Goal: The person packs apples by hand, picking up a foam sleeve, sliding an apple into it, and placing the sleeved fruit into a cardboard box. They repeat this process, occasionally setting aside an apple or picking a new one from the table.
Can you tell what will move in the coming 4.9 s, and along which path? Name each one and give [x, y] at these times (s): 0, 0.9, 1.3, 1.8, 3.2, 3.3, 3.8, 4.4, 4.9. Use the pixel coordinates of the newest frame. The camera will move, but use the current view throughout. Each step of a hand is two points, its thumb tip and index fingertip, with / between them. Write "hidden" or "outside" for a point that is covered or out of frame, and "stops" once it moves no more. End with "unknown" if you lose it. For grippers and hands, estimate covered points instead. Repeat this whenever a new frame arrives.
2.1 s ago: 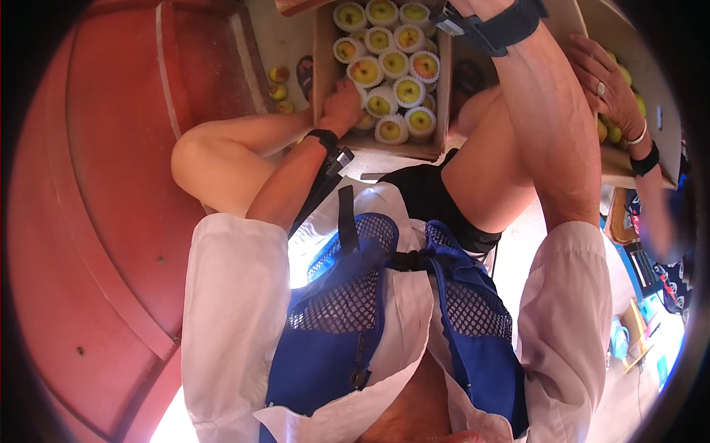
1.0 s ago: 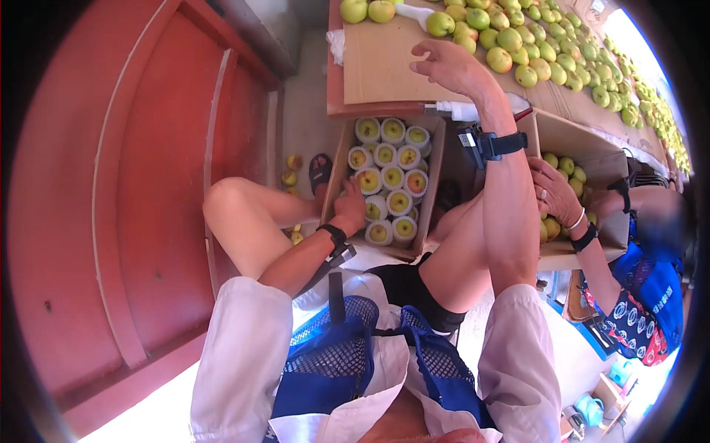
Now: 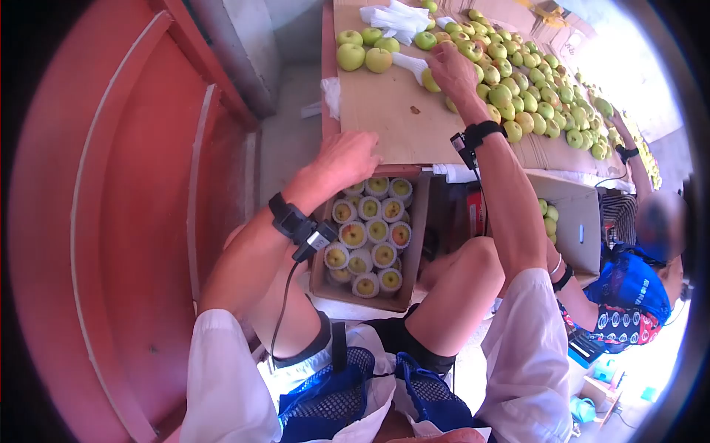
white foam net sleeve: [409, 64] [434, 37] [375, 62] [374, 85] [367, 106] [370, 105] [365, 129] [394, 132] [368, 118]
left hand: [374, 158]/[367, 147] [370, 138]/[363, 129] [376, 91]/[363, 85] [370, 110]/[370, 95] [352, 117]/[352, 105] [356, 118]/[355, 108] [357, 92]/[381, 94] [367, 117]/[381, 110] [362, 115]/[367, 102]
right hand: [430, 60]/[436, 52] [434, 41]/[433, 41] [380, 67]/[377, 70] [384, 87]/[385, 76] [388, 99]/[394, 92] [392, 96]/[396, 90] [387, 102]/[376, 101] [394, 108]/[384, 102] [382, 115]/[376, 110]

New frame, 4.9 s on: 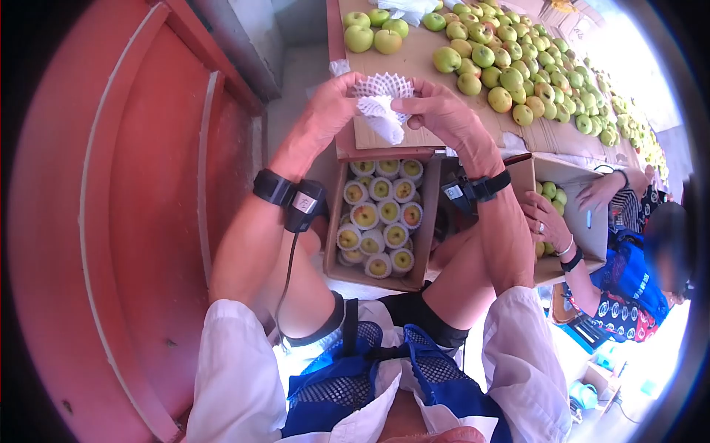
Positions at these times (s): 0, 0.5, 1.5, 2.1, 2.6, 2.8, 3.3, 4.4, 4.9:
white foam net sleeve: [383, 103] [385, 93] [389, 93] [370, 82] [385, 84] [395, 81] [386, 84] [397, 79] [405, 75]
left hand: [377, 100]/[381, 87] [372, 87]/[369, 78] [378, 95]/[373, 84] [366, 85]/[362, 81] [368, 76]/[373, 74] [354, 62]/[372, 68] [362, 67]/[381, 66] [368, 69]/[379, 68] [397, 82]/[402, 73]
right hand: [397, 101]/[390, 95] [394, 89]/[403, 84] [403, 87]/[406, 85] [416, 73]/[392, 79] [408, 81]/[395, 83] [415, 78]/[401, 79] [414, 72]/[400, 73] [419, 70]/[406, 70] [417, 76]/[403, 75]

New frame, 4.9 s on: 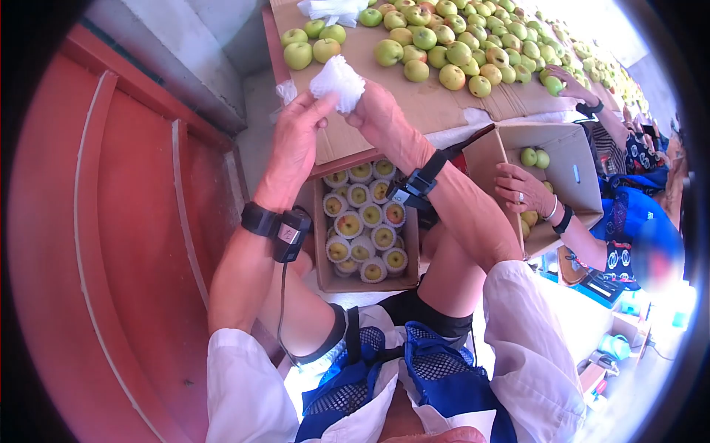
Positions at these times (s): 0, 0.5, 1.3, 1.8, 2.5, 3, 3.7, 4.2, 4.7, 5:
white foam net sleeve: [337, 84] [310, 90] [290, 94] [282, 97] [303, 96] [311, 89] [304, 81] [289, 86] [308, 87] [320, 75]
yellow-green apple: [387, 53] [387, 53] [364, 54] [363, 67] [348, 110] [345, 108] [333, 103] stops
left hand: [326, 94]/[332, 83] [299, 88]/[307, 80] [277, 92]/[287, 86] [272, 95]/[281, 89] [299, 94]/[303, 90] [304, 91]/[307, 84] [298, 83]/[298, 78] [283, 89]/[284, 84] [309, 92]/[307, 79] [312, 84]/[312, 77]
right hand: [351, 81]/[337, 84] [377, 67]/[378, 67] [369, 53]/[370, 42] [369, 64]/[363, 63] [350, 128]/[344, 93] [348, 128]/[345, 91] [336, 120]/[339, 85] [329, 116]/[332, 84] [317, 88]/[329, 77] [327, 71]/[331, 68]

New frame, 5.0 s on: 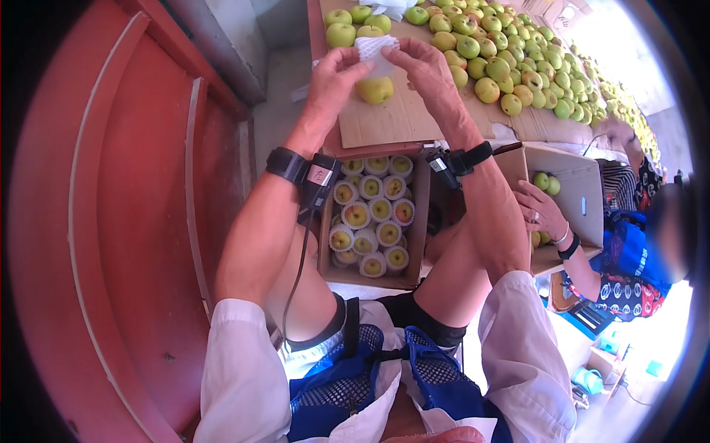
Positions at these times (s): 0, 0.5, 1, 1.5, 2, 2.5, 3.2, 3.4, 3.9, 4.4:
white foam net sleeve: [376, 54] [382, 55] [372, 53] [366, 55] [348, 54] [343, 63] [390, 87] [386, 84] [384, 83] [389, 89]
yellow-green apple: [375, 89] [375, 89] [375, 89] [375, 89] [375, 89] [380, 94] [395, 104] stops
left hand: [368, 60]/[366, 54] [349, 38]/[370, 43] [347, 39]/[366, 42] [337, 41]/[357, 41] [326, 39]/[345, 36] [322, 52]/[339, 47] [374, 68]/[393, 71] [372, 68]/[387, 68] stops
right hand: [387, 51]/[387, 51] [402, 46]/[384, 42] [394, 44]/[378, 41] [390, 44]/[374, 38] [379, 51]/[384, 49] [377, 101]/[386, 80] [413, 96]/[397, 87] [413, 83]/[396, 82] [406, 78]/[398, 79] [417, 84]/[413, 88]

